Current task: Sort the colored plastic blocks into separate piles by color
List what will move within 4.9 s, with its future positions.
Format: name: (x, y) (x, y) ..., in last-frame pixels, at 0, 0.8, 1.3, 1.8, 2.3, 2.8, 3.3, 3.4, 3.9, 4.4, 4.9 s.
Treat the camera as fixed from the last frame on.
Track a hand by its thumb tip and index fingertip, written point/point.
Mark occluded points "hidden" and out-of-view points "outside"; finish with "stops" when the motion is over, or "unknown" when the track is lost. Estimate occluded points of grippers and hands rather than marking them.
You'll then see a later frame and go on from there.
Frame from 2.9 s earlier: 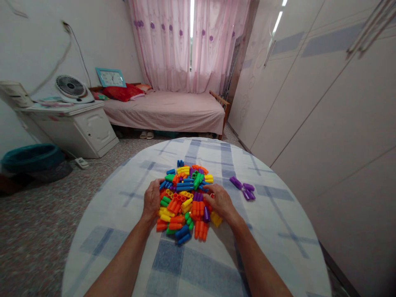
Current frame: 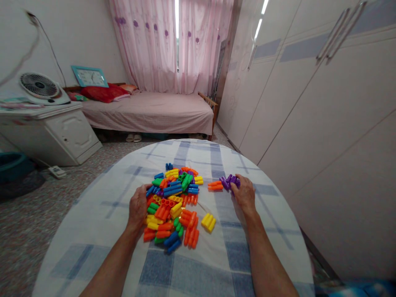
orange plastic block: (215, 186) (210, 193) (201, 205) (201, 205) (201, 205) (201, 205) hidden hidden hidden hidden hidden
purple plastic block: hidden hidden hidden (192, 174) (211, 167) (234, 177) stops
right hand: (233, 183)/(235, 176) (213, 191)/(207, 189) (202, 186)/(198, 183) (189, 178)/(190, 173) (212, 173)/(212, 165) (235, 174)/(234, 174) (184, 191)/(180, 181) (183, 190)/(181, 181) (183, 190)/(182, 180) (185, 193)/(181, 181) (192, 182)/(186, 180)

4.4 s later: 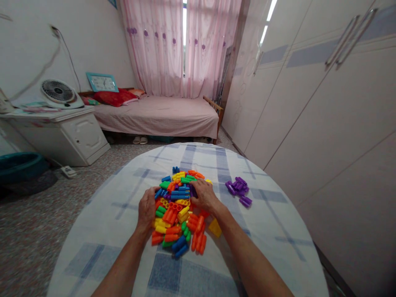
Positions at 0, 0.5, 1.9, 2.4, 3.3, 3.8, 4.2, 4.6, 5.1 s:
purple plastic block: (194, 191) (194, 189) (258, 182) hidden hidden hidden hidden hidden hidden
purple plastic block: hidden hidden (205, 195) (205, 195) (202, 199) (236, 187) (240, 189) hidden hidden
right hand: (192, 197)/(188, 185) (199, 186)/(193, 184) (260, 186)/(261, 181) (226, 186)/(225, 182) (202, 201)/(202, 184) (234, 192)/(231, 184) (241, 191)/(239, 186) (200, 192)/(194, 186) (194, 189)/(197, 184)

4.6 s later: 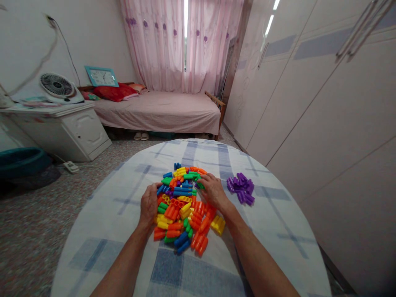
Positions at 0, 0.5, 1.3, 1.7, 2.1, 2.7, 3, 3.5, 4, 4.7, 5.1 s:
purple plastic block: hidden hidden hidden hidden (186, 196) (247, 195) hidden hidden hidden hidden hidden
left hand: (155, 184)/(164, 186) (156, 184)/(164, 185) (156, 185)/(163, 185) (161, 188)/(165, 185) (181, 181)/(183, 182) (195, 180)/(195, 178) (161, 182)/(162, 178) (173, 179)/(175, 175) (177, 178)/(180, 174) (192, 169)/(194, 165) (193, 171)/(197, 168)
right hand: (202, 189)/(197, 183) (196, 186)/(199, 180) (221, 187)/(221, 178) (201, 199)/(197, 188) (184, 203)/(181, 193) (246, 194)/(247, 190) (229, 191)/(227, 183) (208, 182)/(205, 176) (230, 184)/(224, 182) (223, 189)/(218, 187) (222, 191)/(217, 189)

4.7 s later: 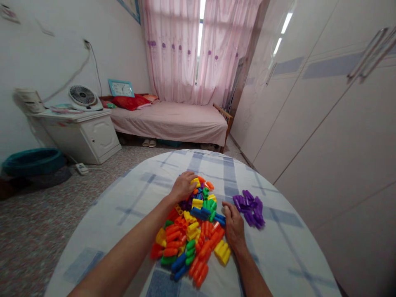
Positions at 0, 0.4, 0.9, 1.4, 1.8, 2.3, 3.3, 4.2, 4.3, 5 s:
orange plastic blocks: hidden hidden (201, 180) (205, 180) (194, 182) (152, 197) (144, 197) stops
orange plastic block: (209, 186) (209, 186) (209, 186) (209, 186) (209, 186) (209, 186) (208, 177) (151, 194) stops
left hand: (196, 183)/(198, 179) (197, 185)/(201, 182) (198, 175)/(197, 172) (205, 188)/(206, 181) (195, 187)/(198, 179) (155, 198)/(153, 192) (207, 180)/(206, 173) (175, 184)/(176, 178) (183, 181)/(181, 174) (198, 184)/(197, 184)

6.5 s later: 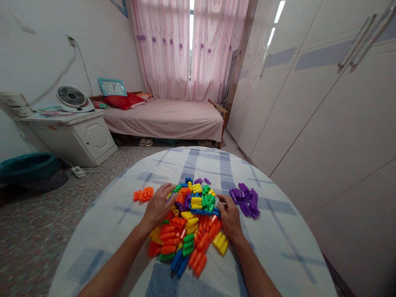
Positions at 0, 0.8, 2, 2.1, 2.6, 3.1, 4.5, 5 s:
green plastic block: hidden hidden (211, 190) (211, 190) (251, 235) (253, 242) stops
green plastic block: (209, 201) (209, 201) (209, 201) (209, 201) (209, 201) (209, 201) (237, 212) (246, 229)
left hand: (177, 194)/(179, 188) (162, 195)/(170, 195) stops
right hand: (221, 203)/(216, 197) (201, 181)/(198, 180) (218, 193)/(208, 185) (216, 193)/(210, 187) (253, 244)/(246, 228) (233, 202)/(245, 186) (247, 215)/(243, 208) (238, 210)/(232, 201)

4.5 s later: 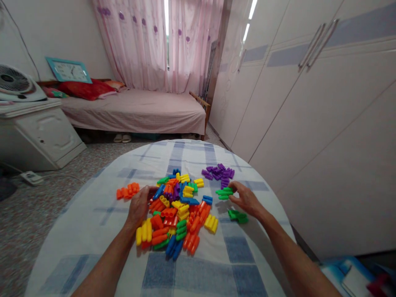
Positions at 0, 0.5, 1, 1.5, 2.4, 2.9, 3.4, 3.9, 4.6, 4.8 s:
green plastic block: (224, 193) (233, 205) (233, 205) (233, 205) hidden hidden hidden hidden hidden hidden
green plastic block: (193, 187) (193, 187) (194, 186) (236, 198) (239, 201) (239, 201) (239, 201) (239, 201) (239, 201) hidden
yellow plastic block: (188, 191) (188, 191) (188, 191) (188, 191) (201, 186) (197, 183) (181, 161) (177, 164) stops
yellow plastic block: (184, 178) (184, 178) (184, 178) (184, 178) (184, 178) (184, 178) (184, 178) (184, 178) (185, 176) (189, 166)
right hand: (232, 196)/(228, 190) (224, 192)/(218, 186) (196, 192)/(191, 185) (236, 203)/(235, 192) (202, 192)/(199, 180) (201, 192)/(196, 180) (182, 167)/(180, 158) (180, 168)/(182, 167) (187, 175)/(186, 174) (189, 166)/(188, 166)

